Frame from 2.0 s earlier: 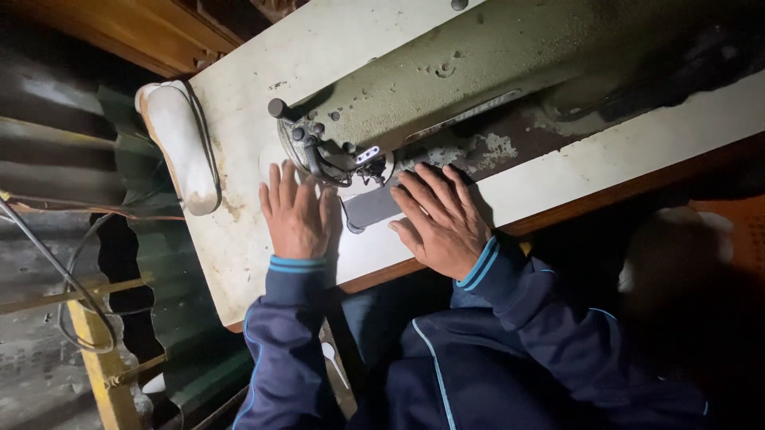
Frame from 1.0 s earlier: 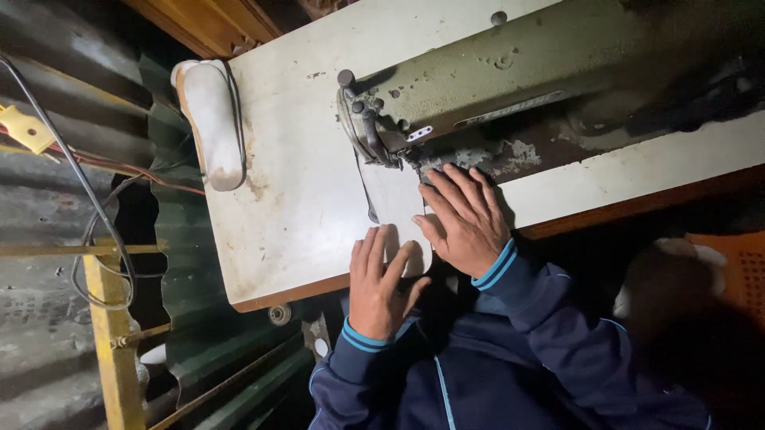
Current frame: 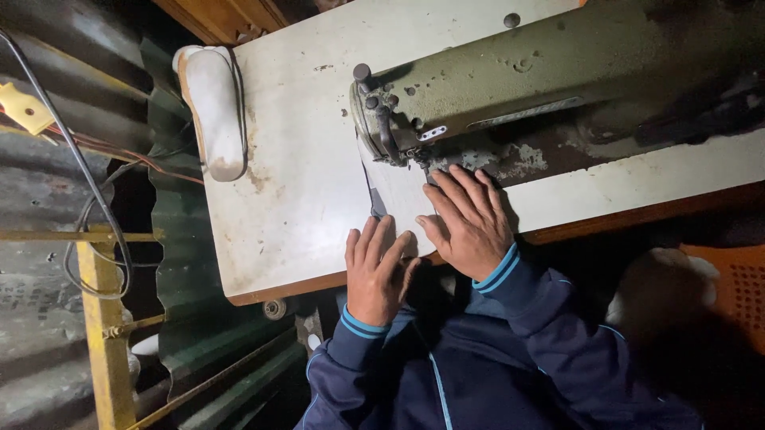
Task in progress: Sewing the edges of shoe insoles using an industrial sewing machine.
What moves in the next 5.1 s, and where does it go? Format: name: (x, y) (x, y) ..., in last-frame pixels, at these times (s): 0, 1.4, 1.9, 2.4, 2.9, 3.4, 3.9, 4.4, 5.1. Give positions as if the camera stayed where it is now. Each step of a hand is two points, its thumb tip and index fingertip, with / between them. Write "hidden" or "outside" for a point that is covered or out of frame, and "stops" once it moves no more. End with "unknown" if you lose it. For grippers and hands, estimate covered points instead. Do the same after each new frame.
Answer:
white fabric shoe insole: (400, 190) (402, 185) (402, 180) (397, 166) (391, 142) (389, 130) (388, 120) (373, 117) (358, 199)
left hand: (421, 261)/(409, 233) (412, 234)/(399, 214) (407, 230)/(397, 208) (369, 190)/(371, 168) (377, 161)/(373, 137) (375, 150)/(372, 122) (376, 138)/(373, 112) (373, 138)/(369, 111) (382, 243)/(364, 225)

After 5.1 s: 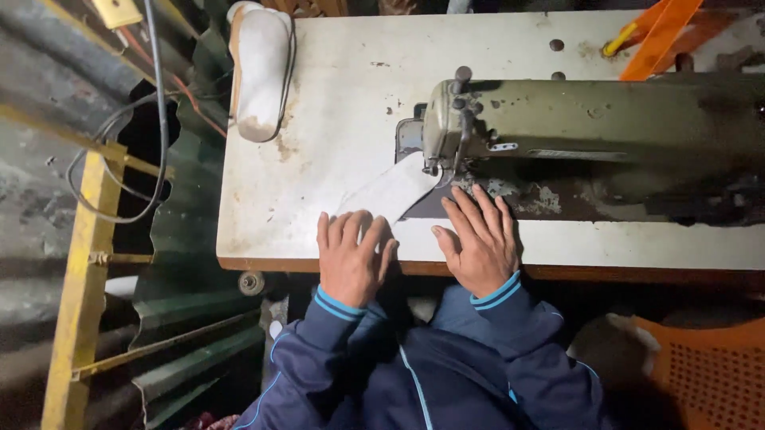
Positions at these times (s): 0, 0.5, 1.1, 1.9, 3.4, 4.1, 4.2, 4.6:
white fabric shoe insole: (385, 193) (400, 219) (412, 220) (418, 210) (423, 189) (434, 195) (424, 191) (422, 189)
left hand: (396, 241)/(383, 219) (411, 281)/(396, 250) (417, 294)/(409, 264) (421, 283)/(414, 252) (424, 256)/(418, 230) (443, 246)/(426, 225) (428, 235)/(417, 227) (425, 239)/(404, 219)
right hand: (434, 229)/(445, 201) (432, 233)/(444, 206) (434, 234)/(446, 207) (437, 234)/(447, 207) (437, 230)/(447, 204) (450, 232)/(458, 210) stops

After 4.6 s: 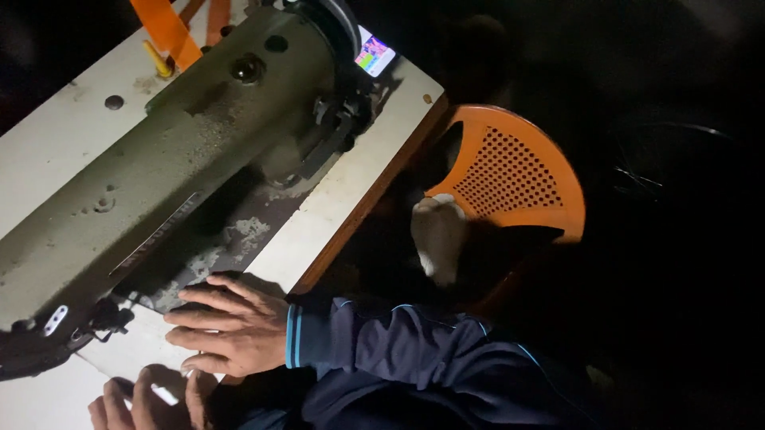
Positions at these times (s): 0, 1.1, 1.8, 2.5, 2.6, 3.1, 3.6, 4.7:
white fabric shoe insole: (123, 351) (94, 349) (82, 318) (61, 312) (52, 328) (49, 399) (123, 380) (148, 372)
left hand: (195, 368)/(157, 376) (168, 364)/(104, 367) (159, 357)/(108, 354) (136, 358)/(84, 335) (133, 363)/(82, 345) (154, 375)/(109, 368) (177, 384)/(134, 378) (222, 409)/(172, 408)
right hand: (190, 363)/(170, 334) (171, 374)/(152, 345) (171, 374)/(155, 343) (174, 368)/(158, 339) (176, 368)/(159, 340) (174, 369)/(159, 340) (176, 370)/(163, 342) (177, 373)/(166, 344)

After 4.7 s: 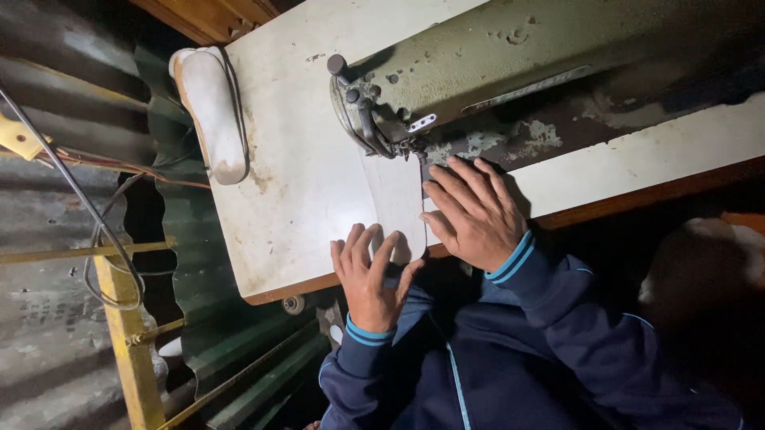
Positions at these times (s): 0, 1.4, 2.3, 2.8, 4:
white fabric shoe insole: (396, 197) (397, 183) (392, 168) (389, 160) (379, 126)
left hand: (422, 261)/(396, 234) (411, 241)/(395, 217) (406, 220)/(392, 199) (404, 212)/(390, 192) (400, 192)/(382, 168)

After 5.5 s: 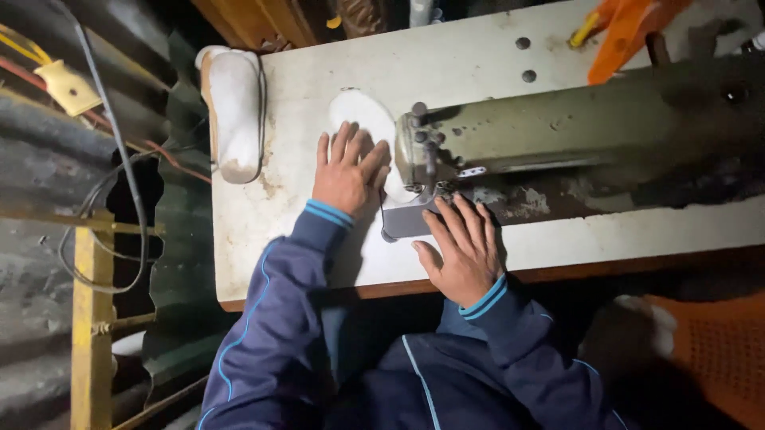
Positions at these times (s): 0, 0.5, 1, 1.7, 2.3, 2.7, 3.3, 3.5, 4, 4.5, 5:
white fabric shoe insole: (373, 143) (371, 216) (404, 246) (412, 237) (411, 221) (409, 216) (408, 207) (407, 206) (406, 197) (407, 190) (405, 180)
left hand: (387, 169)/(383, 147) (378, 245)/(363, 230) (412, 298)/(398, 279) (431, 308)/(412, 271) (425, 297)/(409, 257) (422, 289)/(407, 249) (421, 280)/(406, 242) (419, 274)/(405, 240) (415, 262)/(402, 233) (409, 252)/(398, 224) (405, 241)/(394, 215)
right hand: (415, 242)/(427, 213) (414, 244)/(425, 217) (423, 239)/(428, 217) (435, 234)/(434, 216) (432, 236)/(434, 215) (428, 237)/(432, 215) (426, 237)/(431, 214) (426, 237)/(430, 215) (423, 239)/(428, 216) (430, 237)/(428, 216) (423, 239)/(428, 217)

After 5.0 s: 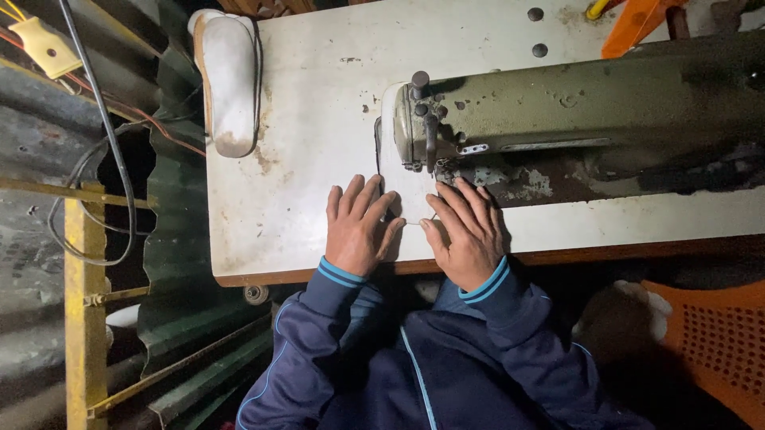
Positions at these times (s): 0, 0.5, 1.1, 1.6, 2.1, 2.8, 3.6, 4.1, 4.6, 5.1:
white fabric shoe insole: (406, 159) (405, 150) (398, 136) (370, 162) (387, 203) (406, 201) (413, 191) (413, 185) (414, 181) (414, 176)
left hand: (404, 222)/(394, 195) (401, 213)/(393, 186) (405, 206)/(391, 150) (416, 220)/(389, 178) (428, 237)/(419, 211) (426, 276)/(406, 237) (438, 256)/(428, 229) (435, 243)/(428, 222) (424, 236)/(424, 220) (416, 227)/(416, 217)

